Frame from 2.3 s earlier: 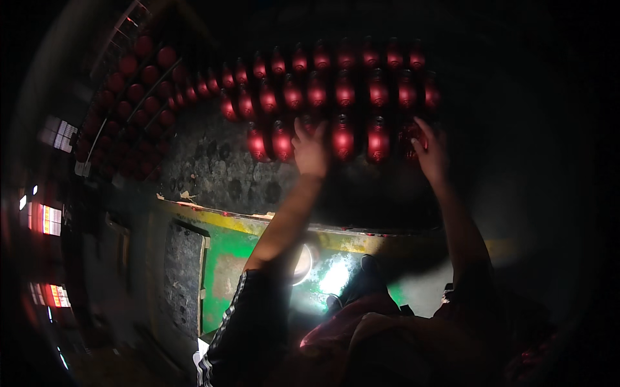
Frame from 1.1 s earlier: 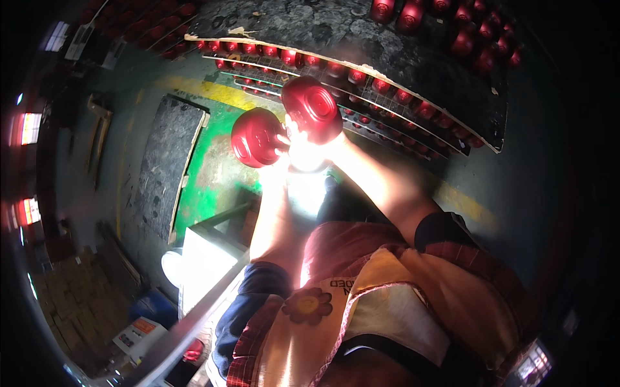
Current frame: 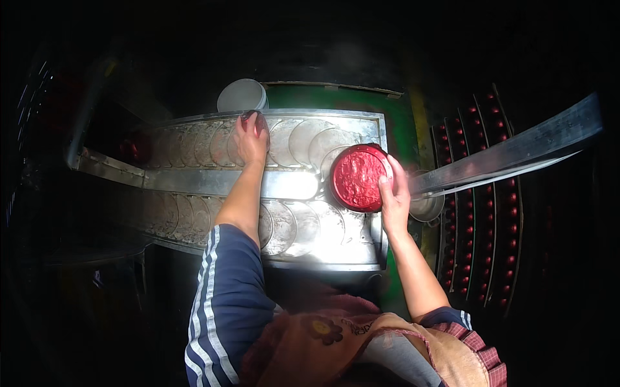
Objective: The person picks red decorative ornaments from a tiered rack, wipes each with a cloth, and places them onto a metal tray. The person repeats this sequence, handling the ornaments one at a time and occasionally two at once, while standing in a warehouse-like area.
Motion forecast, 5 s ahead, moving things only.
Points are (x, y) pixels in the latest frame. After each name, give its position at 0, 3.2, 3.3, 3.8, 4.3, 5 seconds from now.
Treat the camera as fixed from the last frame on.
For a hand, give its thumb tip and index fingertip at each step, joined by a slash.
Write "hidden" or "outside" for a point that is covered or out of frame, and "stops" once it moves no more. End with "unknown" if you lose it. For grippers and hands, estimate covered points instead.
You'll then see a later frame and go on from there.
red round ornamental bottle: hidden (425, 221) (414, 243) (281, 161) (240, 136) hidden
red round ornamental bottle: hidden (473, 247) (462, 263) (411, 263) (279, 124) hidden
left hand: (264, 132)/(254, 114) (455, 204)/(453, 199) (442, 219)/(439, 211) (287, 158)/(278, 138) (245, 155)/(235, 138) (449, 252)/(451, 250)
right hand: (381, 178)/(389, 158) (491, 242)/(488, 230) (479, 259)/(477, 247) (437, 257)/(429, 238) (268, 137)/(267, 119) (482, 257)/(487, 249)

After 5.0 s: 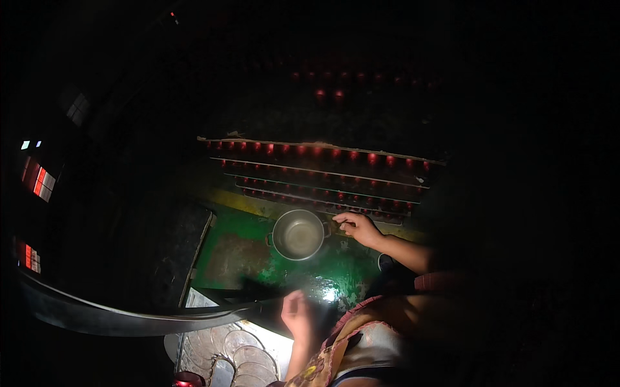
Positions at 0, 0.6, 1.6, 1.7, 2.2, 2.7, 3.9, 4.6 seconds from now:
red round ornamental bottle: (339, 96) (336, 90) (312, 169) (299, 183) (252, 200) (258, 224) outside outside
red round ornamental bottle: hidden (430, 79) (398, 129) (371, 136) (281, 171) (297, 185) (176, 382) outside
left hand: (302, 295)/(301, 291) (341, 106)/(337, 89) (294, 182)/(286, 180) (281, 197)/(281, 193) (259, 213)/(276, 201) (254, 237)/(274, 218) (191, 381)/(177, 381) (274, 364)/(276, 362)
right hand: (342, 228)/(333, 220) (423, 87)/(426, 74) (414, 132)/(403, 126) (381, 139)/(366, 137) (290, 174)/(282, 177) (300, 197)/(289, 193) (191, 371)/(177, 366) (262, 365)/(260, 367)

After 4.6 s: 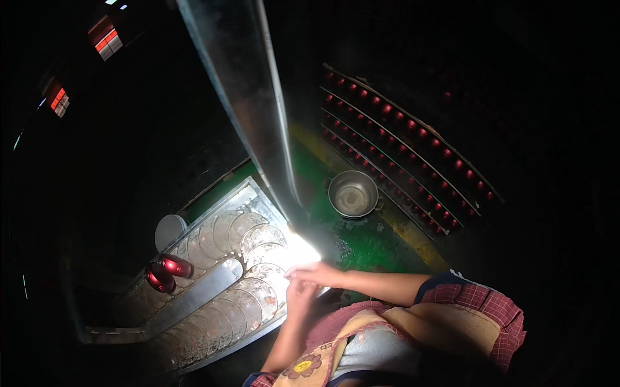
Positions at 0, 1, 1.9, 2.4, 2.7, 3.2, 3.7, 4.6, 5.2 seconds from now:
red round ornamental bottle: hidden (450, 88) (397, 136) (361, 137) (359, 145) (342, 265) (174, 263) (155, 298) hidden
red round ornamental bottle: hidden (514, 129) (479, 136) (414, 118) (421, 129) (437, 244) (274, 263) (178, 279) hidden
left hand: (310, 279)/(310, 278) (448, 103)/(451, 88) (389, 133)/(393, 133) (357, 148)/(372, 147) (355, 153)/(368, 150) (322, 259)/(319, 251) (187, 258)/(170, 248) (282, 274)/(280, 271) (442, 234)/(438, 241)
right hand: (292, 276)/(285, 278) (510, 133)/(514, 126) (485, 145)/(474, 138) (412, 124)/(397, 121) (421, 136)/(406, 133) (439, 238)/(422, 241) (299, 240)/(294, 223) (268, 273)/(261, 269) (470, 240)/(466, 234)

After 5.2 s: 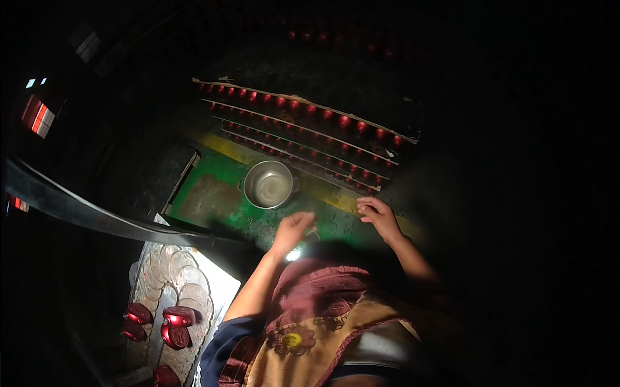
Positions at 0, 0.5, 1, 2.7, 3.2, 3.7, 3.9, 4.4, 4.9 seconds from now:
red round ornamental bottle: (351, 35) (351, 35) (355, 42) (216, 157) (191, 295) (121, 343) (125, 341) (122, 351) (113, 366)
red round ornamental bottle: (388, 51) (388, 51) (395, 56) (246, 123) (271, 214) (131, 312) (112, 332) (123, 339) (113, 357)
left hand: (311, 214)/(315, 221) (334, 57)/(333, 46) (361, 54)/(366, 43) (219, 172)/(228, 162) (191, 291)/(188, 278) (124, 340)/(114, 341) (132, 333)/(123, 335) (134, 340)/(124, 340) (143, 316)/(139, 311)
right hand: (362, 207)/(358, 201) (397, 80)/(401, 70) (394, 65)/(399, 51) (257, 119)/(239, 127) (287, 196)/(269, 210) (140, 284)/(139, 273) (124, 317)/(115, 310) (142, 338)/(130, 335) (158, 325)/(152, 323)

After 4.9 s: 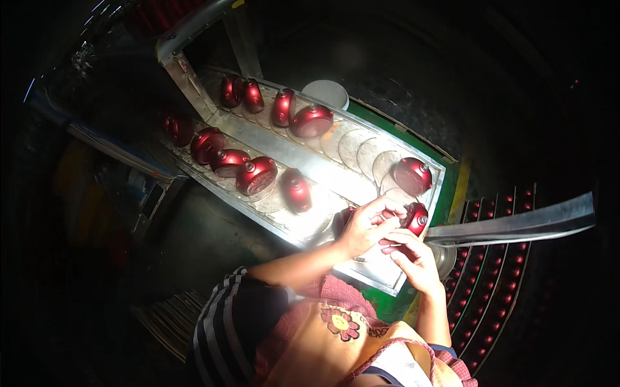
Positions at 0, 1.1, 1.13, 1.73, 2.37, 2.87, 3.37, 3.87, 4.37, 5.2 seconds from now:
red round ornamental bottle: hidden (543, 321) (541, 321) (544, 314) (529, 262) (522, 261) (426, 341) (225, 104) (218, 59) (207, 53)
red round ornamental bottle: hidden (522, 348) (520, 348) (503, 350) (517, 278) (507, 289) (444, 334) (407, 272) (284, 101) (282, 116)
left hand: (393, 221)/(398, 211) (535, 326)/(541, 323) (533, 327)/(540, 324) (528, 303)/(535, 291) (500, 245)/(502, 255) (483, 252)/(482, 259) (386, 303)/(387, 293) (232, 107)/(227, 84) (249, 98)/(247, 81) (237, 93)/(228, 78)
right hand: (390, 257)/(385, 237) (524, 344)/(529, 346) (525, 342)/(530, 344) (509, 358)/(511, 357) (525, 283)/(527, 273) (515, 287)/(513, 275) (455, 336)/(447, 324) (431, 270)/(426, 246) (278, 102)/(284, 80) (276, 112)/(283, 91)

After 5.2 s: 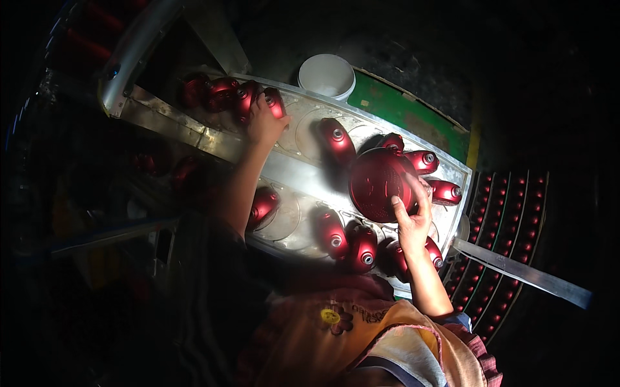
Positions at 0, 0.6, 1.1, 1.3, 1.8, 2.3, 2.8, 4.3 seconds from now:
red round ornamental bottle: (272, 104) (255, 118) (255, 118) (255, 118) hidden hidden hidden hidden
red round ornamental bottle: (384, 185) (403, 220) (417, 252) (417, 264) (411, 268) (432, 268) (462, 261) (459, 291)
left hand: (282, 116)/(264, 94) (307, 131)/(301, 111) (277, 100)/(280, 87) (264, 107)/(263, 91) (325, 256)/(338, 243) (382, 273)/(385, 255) (361, 250)/(356, 234) (401, 150)/(399, 140)
right hand: (392, 200)/(403, 177) (412, 237)/(428, 215) (426, 266)/(442, 249) (422, 278)/(437, 263) (412, 275)/(420, 262) (430, 274)/(437, 263) (457, 267)/(471, 257) (455, 300)/(469, 291)

